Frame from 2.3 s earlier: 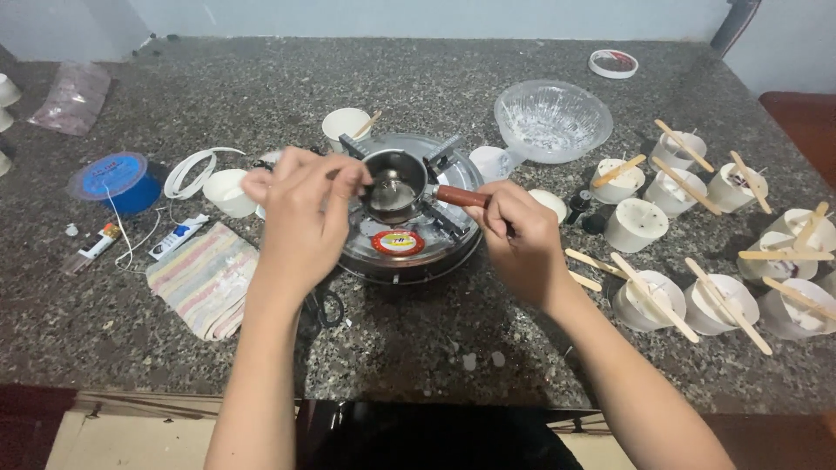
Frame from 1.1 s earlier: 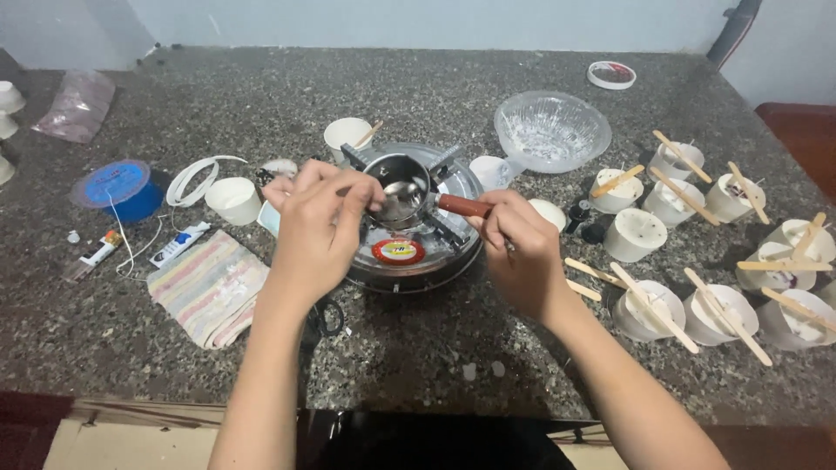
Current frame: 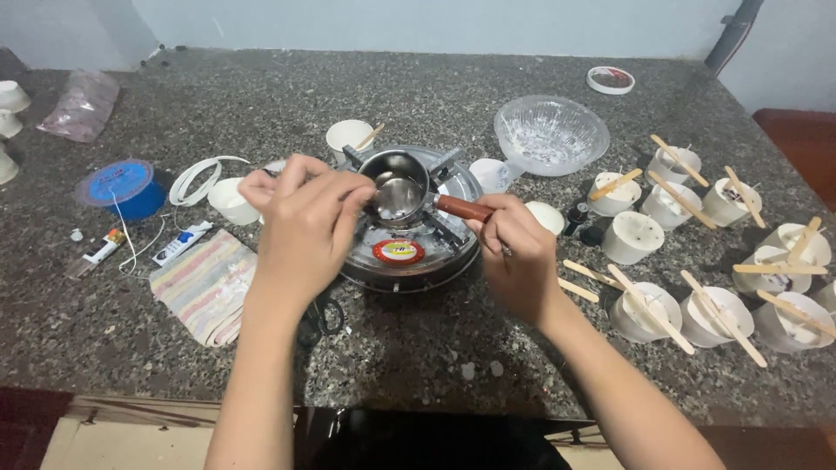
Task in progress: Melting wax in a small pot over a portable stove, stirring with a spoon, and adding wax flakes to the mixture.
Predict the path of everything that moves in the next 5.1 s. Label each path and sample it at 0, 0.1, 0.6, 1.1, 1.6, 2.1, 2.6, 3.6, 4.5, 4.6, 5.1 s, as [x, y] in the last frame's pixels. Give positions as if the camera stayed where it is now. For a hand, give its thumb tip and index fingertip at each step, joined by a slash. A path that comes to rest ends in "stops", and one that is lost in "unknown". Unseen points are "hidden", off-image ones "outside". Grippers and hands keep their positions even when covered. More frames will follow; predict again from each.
small steel pot with wooden handle: [396, 187] [395, 187] [398, 186] [398, 186] [394, 189] [392, 193] [392, 192] [507, 171] [543, 208] stops
metal spoon: [376, 201] [390, 196] [385, 203] [375, 209] [369, 191] [374, 191] [374, 208] [530, 229] stops
left hand: [372, 184]/[374, 195] [377, 193]/[385, 208] [368, 189]/[384, 211] [360, 184]/[371, 212] [362, 181]/[363, 198] [367, 183]/[373, 202] [364, 182]/[376, 212] [338, 174]/[324, 120] [304, 153]/[282, 113] [305, 154]/[283, 116] [304, 151]/[286, 119]
right hand: [471, 215]/[490, 253] [471, 213]/[491, 252] [470, 214]/[493, 252] [472, 211]/[494, 250] [467, 216]/[490, 254] [465, 219]/[487, 255] [466, 216]/[488, 256] [600, 202]/[642, 233] [620, 230]/[652, 220] [620, 233]/[653, 221] [615, 256]/[650, 238]

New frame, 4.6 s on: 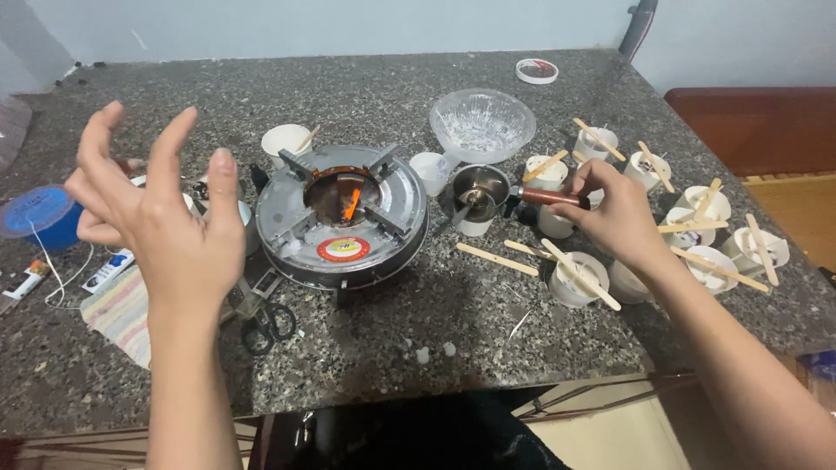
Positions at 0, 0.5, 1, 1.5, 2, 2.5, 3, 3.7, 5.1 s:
clear glass bowl: [482, 124] [482, 124] [482, 124] [482, 124] [482, 124] [482, 124] [481, 122] [486, 96] [454, 317]
left hand: [222, 153]/[197, 117] [221, 151]/[200, 121] [200, 148]/[189, 121] [188, 146]/[181, 122] [187, 147]/[183, 124] [186, 148]/[186, 130] [194, 150]/[196, 134] [149, 155]/[148, 137] [110, 250]/[109, 257]
right hand: [551, 209]/[577, 194] [547, 229]/[575, 209] [536, 248]/[560, 224] [532, 249]/[558, 228] [533, 252]/[554, 232] [534, 167]/[538, 173] [501, 171]/[500, 156] [545, 145]/[536, 122] [511, 329]/[487, 288]

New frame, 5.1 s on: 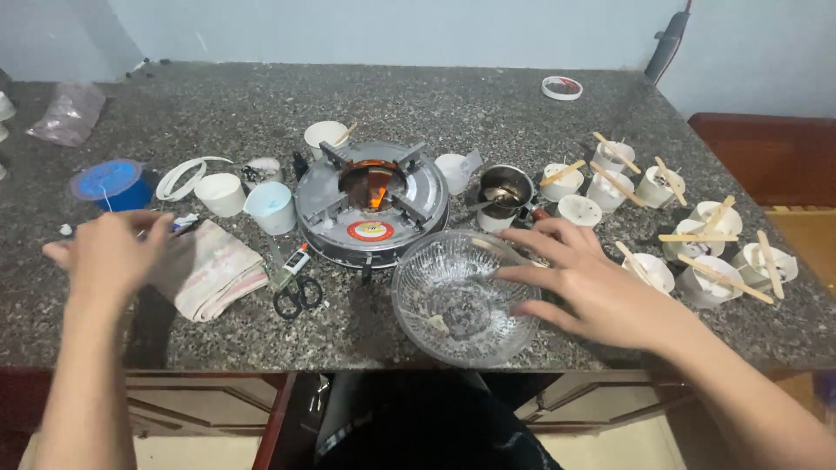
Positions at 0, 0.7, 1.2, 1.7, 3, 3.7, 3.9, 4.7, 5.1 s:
black-handled scissors: [290, 281] [290, 281] [296, 291] [306, 285] [537, 242] [522, 256] [514, 278] [498, 315] [498, 324]
white wick with wax lump: [438, 322] [438, 322] [438, 322] [438, 322] hidden [449, 234] [453, 238] [448, 266] [446, 271]
left hand: [169, 218]/[166, 226] [271, 272]/[293, 262] [272, 315]/[310, 277] [303, 307]/[325, 281] [433, 298]/[426, 315] [444, 229]/[445, 231] [452, 236]/[446, 237] [454, 271]/[432, 243] [454, 271]/[430, 246]
right hand: [516, 312]/[497, 275] [482, 314]/[463, 285] [494, 318]/[475, 285] [499, 284]/[481, 267] [537, 248]/[502, 252] [533, 302]/[517, 261] [513, 320]/[509, 278] [492, 342]/[488, 314] [487, 351]/[484, 330]

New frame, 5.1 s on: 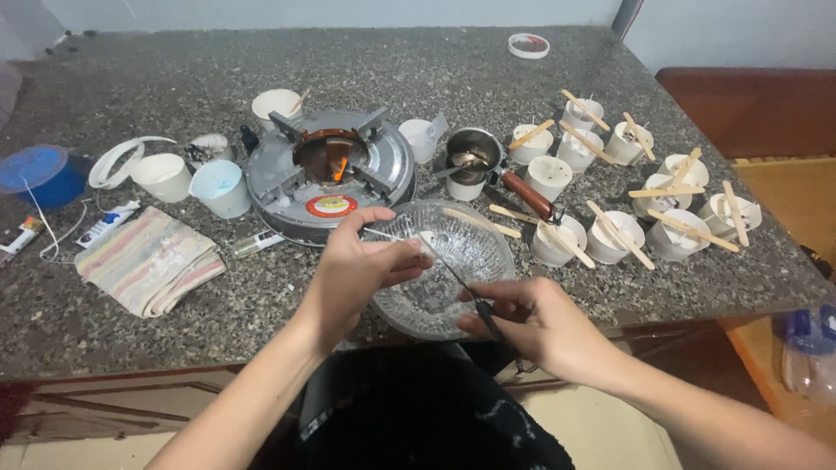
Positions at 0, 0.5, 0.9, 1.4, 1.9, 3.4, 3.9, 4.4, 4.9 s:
white wick with wax lump: [413, 242] [417, 252] [413, 243] [411, 244] [419, 246] [429, 231] [432, 260] [424, 240] [427, 227]
left hand: [422, 241]/[397, 217] [427, 254]/[401, 223] [434, 268]/[408, 223] [428, 273]/[399, 219] [430, 271]/[401, 222] [432, 231]/[420, 218] [448, 276]/[428, 246] [424, 235]/[422, 221] [433, 239]/[421, 218]
right hand: [461, 322]/[458, 299] [468, 314]/[458, 303] [471, 326]/[463, 307] [472, 330]/[461, 311] [467, 327]/[460, 318] [455, 315]/[449, 292] [466, 325]/[459, 319] [460, 311]/[456, 310] [457, 302]/[453, 302]

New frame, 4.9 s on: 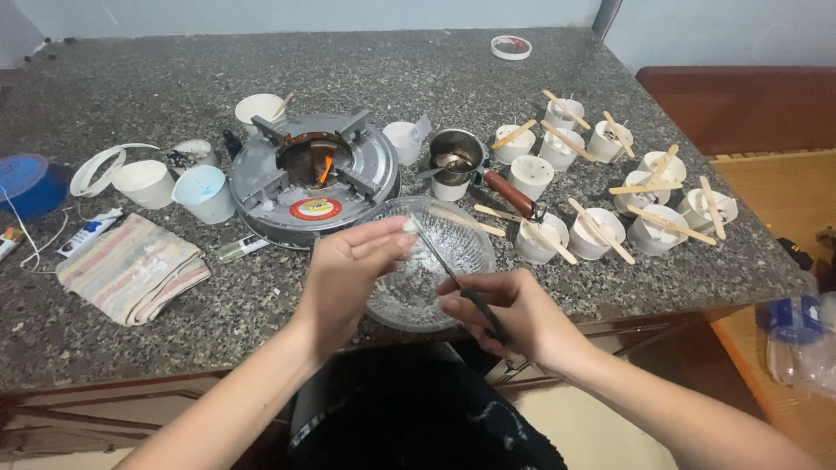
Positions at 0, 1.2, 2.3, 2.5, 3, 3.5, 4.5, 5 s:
white wick with wax lump: [409, 228] [414, 247] [409, 250] [409, 258] [414, 254] [419, 247] [420, 246] [416, 255]
left hand: [416, 241]/[405, 221] [406, 260]/[388, 224] [406, 270]/[408, 241] [410, 277]/[402, 235] [410, 261]/[401, 211] [412, 256]/[388, 198] [418, 253]/[398, 224] [414, 268]/[393, 230]
right hand: [441, 302]/[438, 303] [444, 323]/[440, 305] [440, 330]/[443, 312] [452, 330]/[449, 319] [436, 333]/[454, 301] [443, 321]/[450, 305] [450, 325]/[452, 301] [448, 332]/[449, 304]

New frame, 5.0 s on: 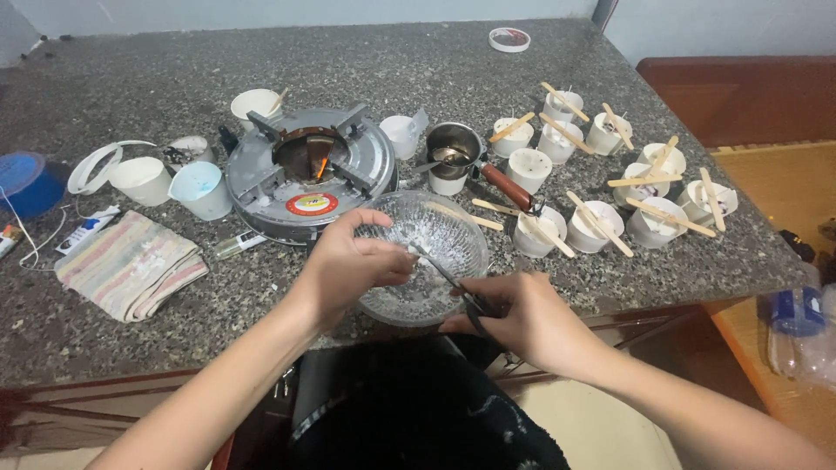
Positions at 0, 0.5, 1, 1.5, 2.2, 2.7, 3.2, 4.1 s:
black-handled scissors: [460, 287] [474, 268] [465, 262] [494, 235] [477, 81] [455, 111] [447, 112] [422, 114]
white wick with wax lump: [413, 249] [392, 234] [378, 232] [356, 233] [137, 234] [152, 218] [152, 218] [115, 292]
left hand: [410, 262]/[390, 225] [383, 241]/[365, 205] [367, 242]/[352, 204] [348, 236]/[345, 201] [119, 246]/[100, 238] [65, 219]/[85, 222] [145, 308]/[132, 293] [141, 304]/[142, 295]
right hand: [445, 326]/[446, 297] [472, 273]/[472, 301] [460, 272]/[478, 295] [492, 263]/[468, 227] [477, 90]/[476, 86] [462, 110]/[453, 107] [307, 90]/[317, 89] [127, 286]/[122, 285]

